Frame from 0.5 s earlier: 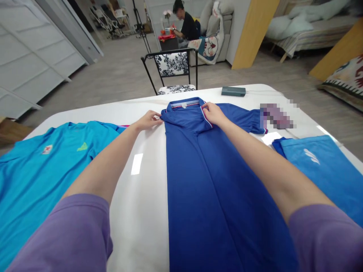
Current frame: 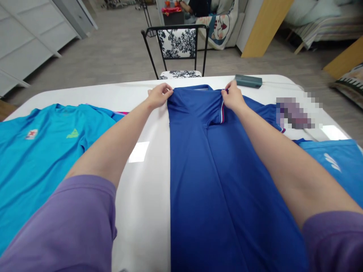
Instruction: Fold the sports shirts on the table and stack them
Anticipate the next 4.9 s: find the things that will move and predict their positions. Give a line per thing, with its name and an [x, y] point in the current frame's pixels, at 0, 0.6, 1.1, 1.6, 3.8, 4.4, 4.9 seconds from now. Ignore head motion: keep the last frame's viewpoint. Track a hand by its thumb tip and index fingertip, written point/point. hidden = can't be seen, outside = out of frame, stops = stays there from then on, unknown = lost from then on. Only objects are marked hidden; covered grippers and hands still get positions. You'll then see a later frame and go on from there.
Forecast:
navy blue polo shirt: [221, 174] [222, 176] [234, 201] [243, 203] [220, 195] [217, 206] [217, 225]
right hand: [221, 92]/[224, 88] [217, 120]/[221, 105] outside outside outside outside outside

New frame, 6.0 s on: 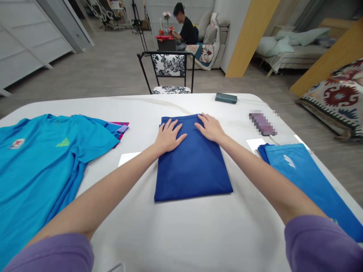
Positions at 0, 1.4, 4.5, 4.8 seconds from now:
navy blue polo shirt: [191, 159] outside [308, 185] [308, 185]
turquoise T-shirt with green logo: [34, 170] hidden [197, 167] [199, 170]
left hand: [184, 133]/[182, 123] outside outside [162, 246]/[158, 237]

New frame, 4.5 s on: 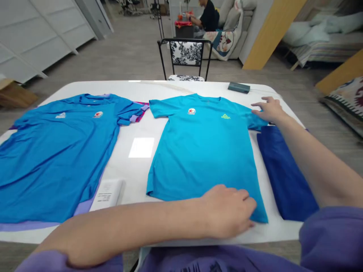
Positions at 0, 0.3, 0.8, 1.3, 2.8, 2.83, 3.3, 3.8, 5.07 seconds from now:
turquoise T-shirt with green logo: [204, 147] [205, 152] [200, 162] [200, 162] [208, 148] [208, 148] [203, 151] [216, 156] [213, 166]
left hand: [254, 225]/[245, 211] [174, 188]/[172, 183] [174, 142]/[174, 137] [174, 106]/[170, 100] [141, 105]/[136, 104] [140, 104]/[136, 103] [145, 92]/[139, 93] [209, 73]/[203, 79] [182, 99]/[184, 96]

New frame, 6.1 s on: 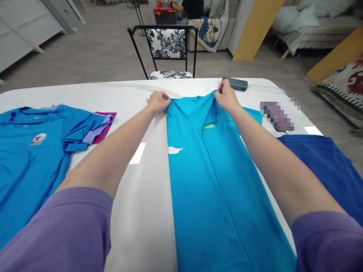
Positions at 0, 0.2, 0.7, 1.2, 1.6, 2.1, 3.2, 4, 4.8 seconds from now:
turquoise T-shirt with green logo: [218, 178] [219, 178] [223, 188] [220, 196] [234, 228] [227, 209] [208, 188] [215, 196] [225, 203]
left hand: [170, 102]/[167, 100] [173, 99]/[168, 92] outside/[204, 253] outside outside outside/[186, 255] [168, 102]/[170, 100] [181, 113]/[177, 109] [270, 132]/[261, 125]
right hand: [213, 90]/[215, 87] [216, 98]/[223, 91] [219, 120]/[217, 114] [242, 269]/[236, 247] outside outside [258, 166]/[251, 165] [207, 148]/[208, 145] outside

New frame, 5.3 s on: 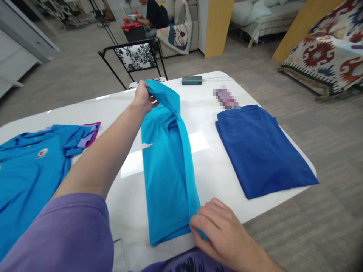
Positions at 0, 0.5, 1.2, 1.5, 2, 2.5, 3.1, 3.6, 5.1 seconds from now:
turquoise T-shirt with green logo: [167, 162] [165, 171] [170, 166] [165, 162] [169, 160] [161, 165] [162, 181] outside [335, 167]
left hand: [155, 81]/[157, 89] [141, 119]/[133, 116] [174, 159]/[161, 165] [175, 193]/[171, 197] [180, 202]/[175, 209] [156, 232]/[158, 221] [146, 250]/[150, 248] outside unknown
right hand: [197, 229]/[192, 230] [185, 247]/[177, 240] [168, 94]/[170, 96] [166, 101]/[168, 100] [172, 100]/[173, 96] [190, 211]/[189, 203] [211, 228]/[203, 229] outside unknown

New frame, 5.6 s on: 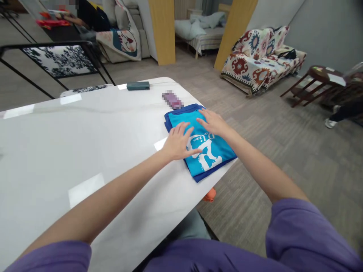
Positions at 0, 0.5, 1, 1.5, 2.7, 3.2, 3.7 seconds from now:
turquoise T-shirt with green logo: [201, 142] [164, 172] stops
blue T-shirt with white logo: outside outside outside outside outside outside [104, 185]
left hand: [199, 150]/[191, 128] [105, 209]/[111, 179] outside outside unknown
right hand: [196, 120]/[197, 112] [162, 126]/[163, 115] outside unknown

